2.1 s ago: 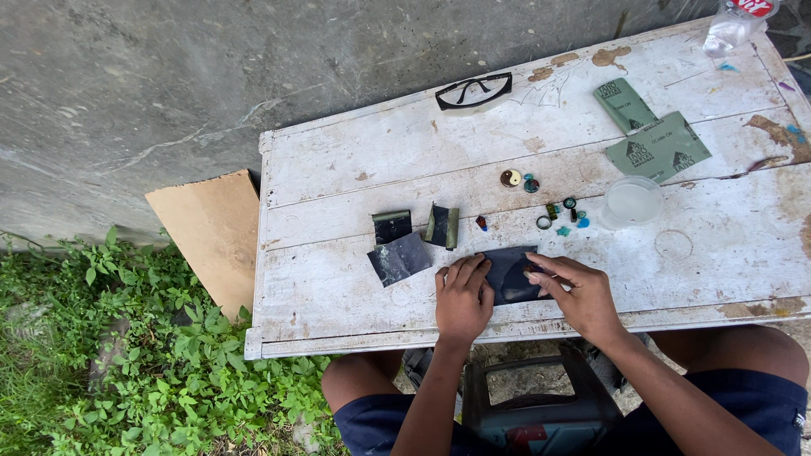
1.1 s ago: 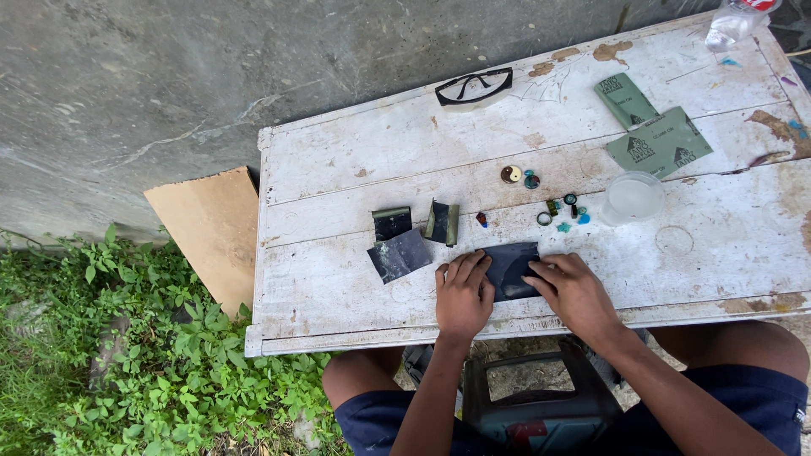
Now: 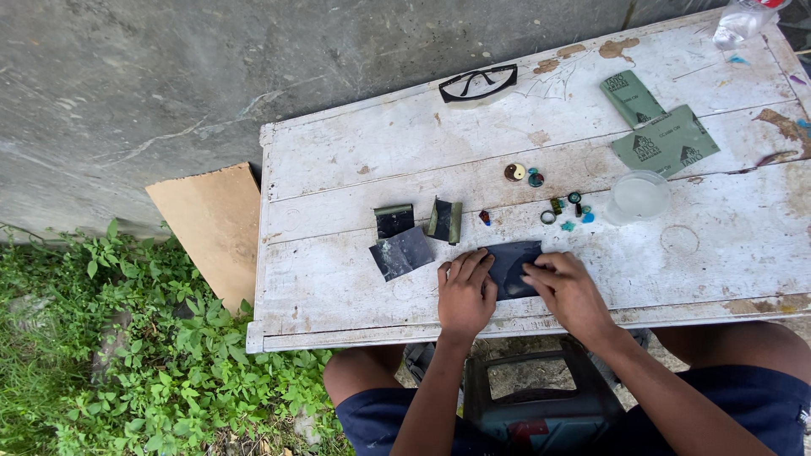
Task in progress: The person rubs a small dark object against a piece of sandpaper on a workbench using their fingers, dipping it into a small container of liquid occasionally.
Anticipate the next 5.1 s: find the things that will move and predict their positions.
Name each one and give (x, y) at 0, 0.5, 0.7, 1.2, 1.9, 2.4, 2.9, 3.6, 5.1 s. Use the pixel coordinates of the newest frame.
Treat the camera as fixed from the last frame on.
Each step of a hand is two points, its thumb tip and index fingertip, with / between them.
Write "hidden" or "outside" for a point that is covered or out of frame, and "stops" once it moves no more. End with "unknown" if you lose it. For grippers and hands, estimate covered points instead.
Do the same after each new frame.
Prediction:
right hand: (526, 281)/(521, 270) (528, 278)/(521, 268) (533, 268)/(525, 257) (537, 263)/(524, 257) (523, 285)/(507, 279) (529, 268)/(522, 261) (533, 268)/(527, 257) (521, 286)/(512, 283) (522, 280)/(517, 273)

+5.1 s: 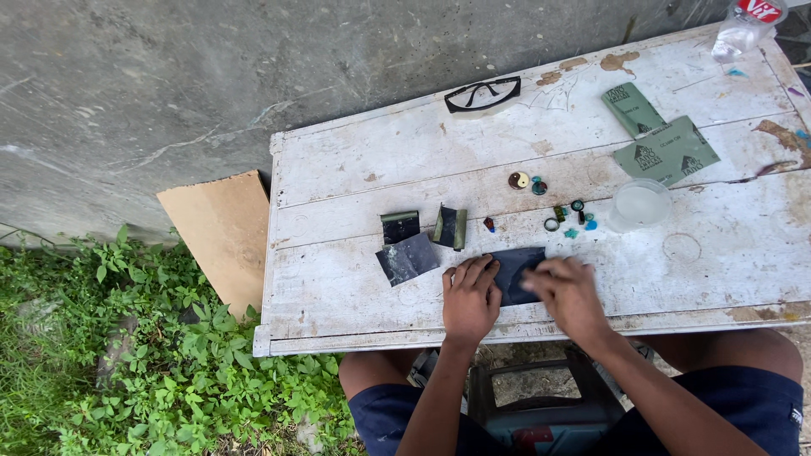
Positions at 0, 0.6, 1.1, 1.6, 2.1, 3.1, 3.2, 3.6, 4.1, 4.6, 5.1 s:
left hand: (490, 278)/(499, 265) (490, 277)/(498, 264) (490, 278)/(498, 264) (490, 278)/(498, 264) (490, 278)/(499, 264) (490, 279)/(498, 264) (491, 279)/(499, 265) (500, 280)/(499, 265) (525, 297)/(499, 264) stops
right hand: (525, 285)/(520, 279) (530, 278)/(526, 275) (531, 276)/(528, 268) (522, 296)/(517, 286) (537, 271)/(535, 259) (536, 271)/(533, 262) (523, 290)/(517, 282) (522, 290)/(519, 281) (528, 281)/(524, 273) (537, 273)/(531, 262) (535, 274)/(531, 263)

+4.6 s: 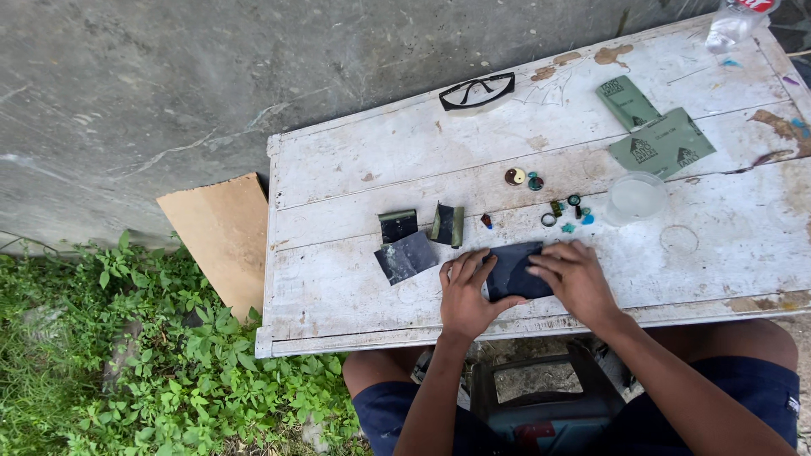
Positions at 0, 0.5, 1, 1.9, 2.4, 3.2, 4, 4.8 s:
right hand: (534, 270)/(528, 259) (531, 271)/(527, 260) (521, 286)/(518, 278) (521, 284)/(517, 275) (530, 270)/(528, 263) (524, 286)/(518, 278) (526, 277)/(525, 269) (526, 282)/(526, 272)

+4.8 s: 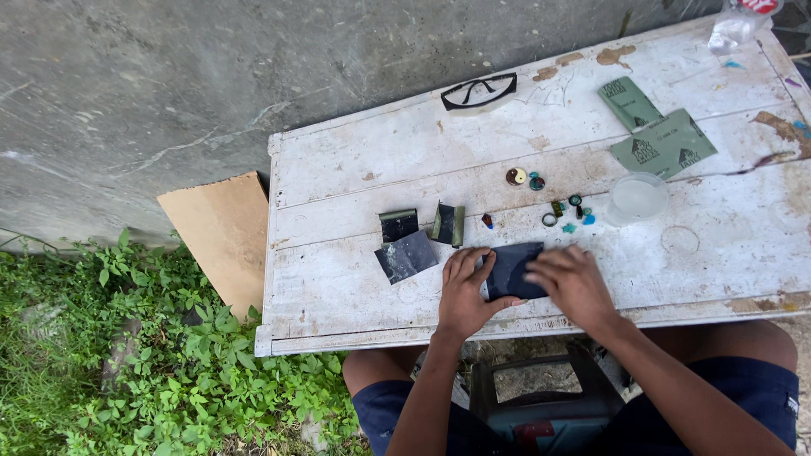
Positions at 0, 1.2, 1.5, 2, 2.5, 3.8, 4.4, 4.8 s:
right hand: (528, 280)/(528, 270) (529, 279)/(525, 269) (530, 273)/(527, 263) (525, 288)/(523, 280) (537, 267)/(535, 258) (512, 292)/(512, 283) (522, 280)/(518, 272) (517, 287)/(514, 279)

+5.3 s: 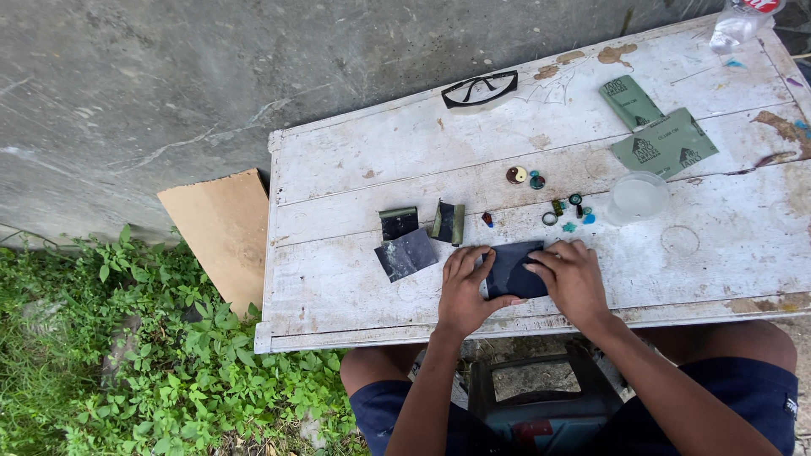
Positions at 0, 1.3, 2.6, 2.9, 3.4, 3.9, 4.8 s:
right hand: (529, 267)/(531, 256) (523, 269)/(520, 260) (521, 276)/(521, 270) (528, 266)/(527, 260) (519, 282)/(516, 275) (520, 286)/(516, 280) (566, 245)/(571, 232)

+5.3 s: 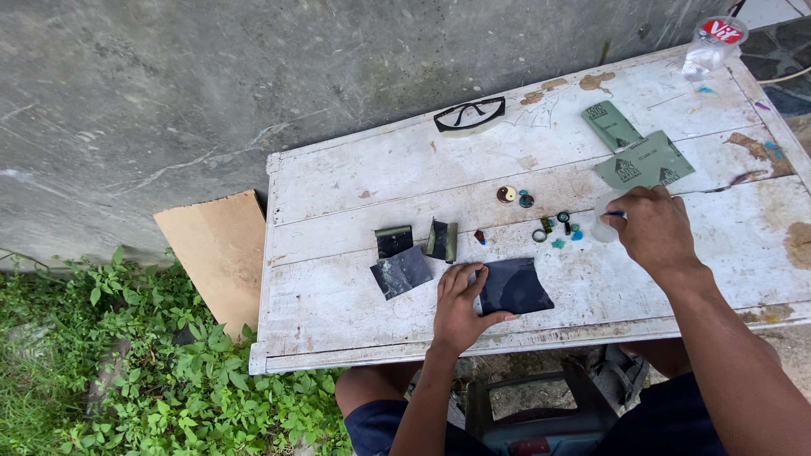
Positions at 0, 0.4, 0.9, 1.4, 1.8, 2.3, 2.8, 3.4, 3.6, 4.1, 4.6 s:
small dark blue piece: (615, 214) (624, 190) (529, 286) (522, 292) stops
right hand: (607, 221)/(610, 213) (631, 195)/(628, 183) (530, 272)/(523, 277) (522, 287)/(518, 281) (527, 280)/(520, 277) (524, 289)/(517, 282) (519, 297)/(514, 287) (520, 297)/(515, 286) (518, 304)/(514, 290) (522, 296)/(515, 287) (525, 286)/(518, 282)

